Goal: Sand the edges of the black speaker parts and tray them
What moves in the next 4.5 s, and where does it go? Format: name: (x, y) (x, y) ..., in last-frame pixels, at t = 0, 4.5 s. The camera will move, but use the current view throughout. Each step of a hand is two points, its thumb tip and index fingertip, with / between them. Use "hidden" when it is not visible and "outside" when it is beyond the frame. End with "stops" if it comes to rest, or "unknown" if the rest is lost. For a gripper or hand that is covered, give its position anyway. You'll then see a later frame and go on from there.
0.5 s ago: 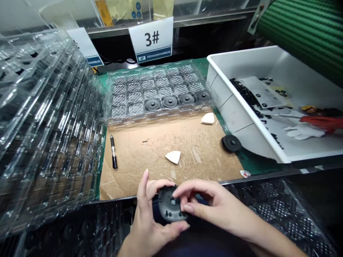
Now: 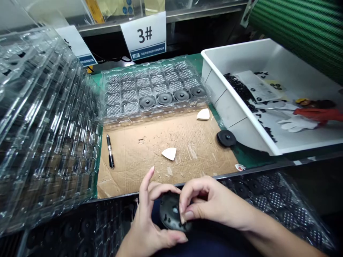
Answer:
black speaker part: (175, 211) (172, 189)
left hand: (182, 243)/(150, 170) (161, 205)/(163, 170)

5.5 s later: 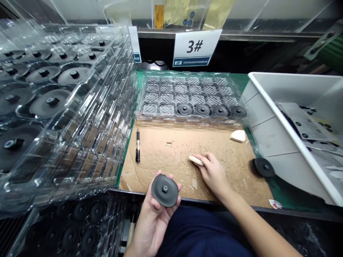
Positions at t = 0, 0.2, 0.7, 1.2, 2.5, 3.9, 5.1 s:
black speaker part: (165, 191) (168, 195) (196, 198) (218, 206) (202, 187) hidden (200, 200)
white wedge sanding sponge: (196, 161) (189, 183) (226, 211) (256, 200) (224, 191) (252, 190) (226, 186)
left hand: (155, 199)/(160, 174) (161, 209)/(162, 176) (198, 211)/(188, 179) (221, 219)/(202, 180) (202, 194)/(191, 172) unknown
right hand: (199, 163)/(193, 157) (194, 182)/(188, 175) (239, 208)/(223, 199) (254, 203)/(237, 194) (227, 194)/(211, 187) (250, 195)/(230, 194) (228, 197)/(206, 188)

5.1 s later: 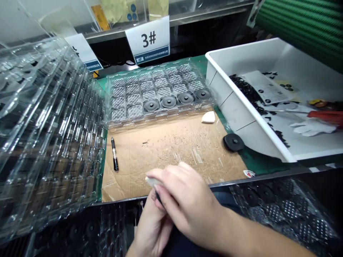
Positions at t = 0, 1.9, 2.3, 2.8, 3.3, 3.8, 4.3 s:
black speaker part: (159, 196) (168, 197) (163, 188) (165, 175) (174, 192) (172, 189) (171, 200)
white wedge sanding sponge: (153, 183) (160, 174) (183, 167) (158, 189) (178, 169) (200, 176) (159, 178)
left hand: (165, 192)/(165, 174) (157, 202)/(159, 175) (156, 198)/(157, 170) (167, 188)/(165, 168) (172, 192)/(171, 170) (154, 200)/(168, 170) (156, 203)/(165, 172)
right hand: (166, 190)/(153, 186) (176, 177)/(162, 179) (182, 171)/(173, 163) (174, 189)/(158, 182) (185, 171)/(167, 173) (201, 168)/(191, 165) (182, 184)/(166, 179)

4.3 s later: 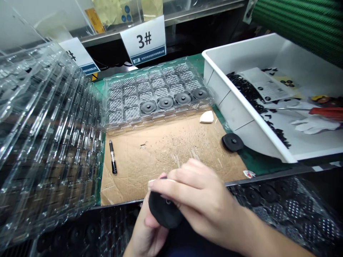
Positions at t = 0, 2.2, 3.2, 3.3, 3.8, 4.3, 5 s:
black speaker part: (166, 206) (162, 181) (168, 200) (164, 200) (165, 201) (168, 205) (168, 202)
white wedge sanding sponge: (152, 184) (149, 185) (162, 167) (177, 163) (186, 185) (186, 190) (185, 189)
left hand: (149, 209)/(160, 175) (154, 196)/(157, 169) (152, 209)/(167, 180) (148, 210)/(161, 178) (146, 214)/(162, 178) (148, 216)/(162, 182) (150, 214)/(163, 180)
right hand: (175, 190)/(158, 185) (173, 187)/(158, 175) (174, 172)/(158, 170) (181, 159)/(171, 157) (180, 184)/(172, 182) (178, 188)/(170, 186) (176, 188)/(169, 189)

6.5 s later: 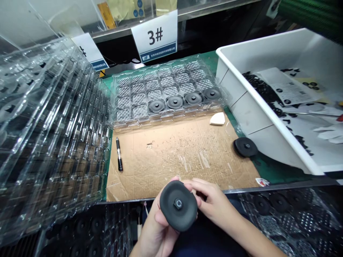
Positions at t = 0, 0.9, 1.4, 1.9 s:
black speaker part: (178, 206) (174, 201) (156, 204) (140, 207)
white wedge sanding sponge: (193, 192) (188, 195) (151, 183) (173, 167)
right hand: (188, 188)/(182, 189) (192, 202)/(175, 196) (171, 182)/(156, 185) (175, 166)/(170, 163)

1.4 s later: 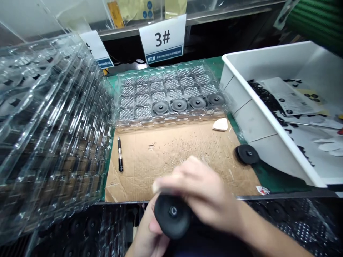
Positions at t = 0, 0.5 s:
black speaker part: (161, 209) (144, 211)
white wedge sanding sponge: (157, 187) (175, 171)
right hand: (179, 188)/(162, 190) (177, 170)/(172, 166)

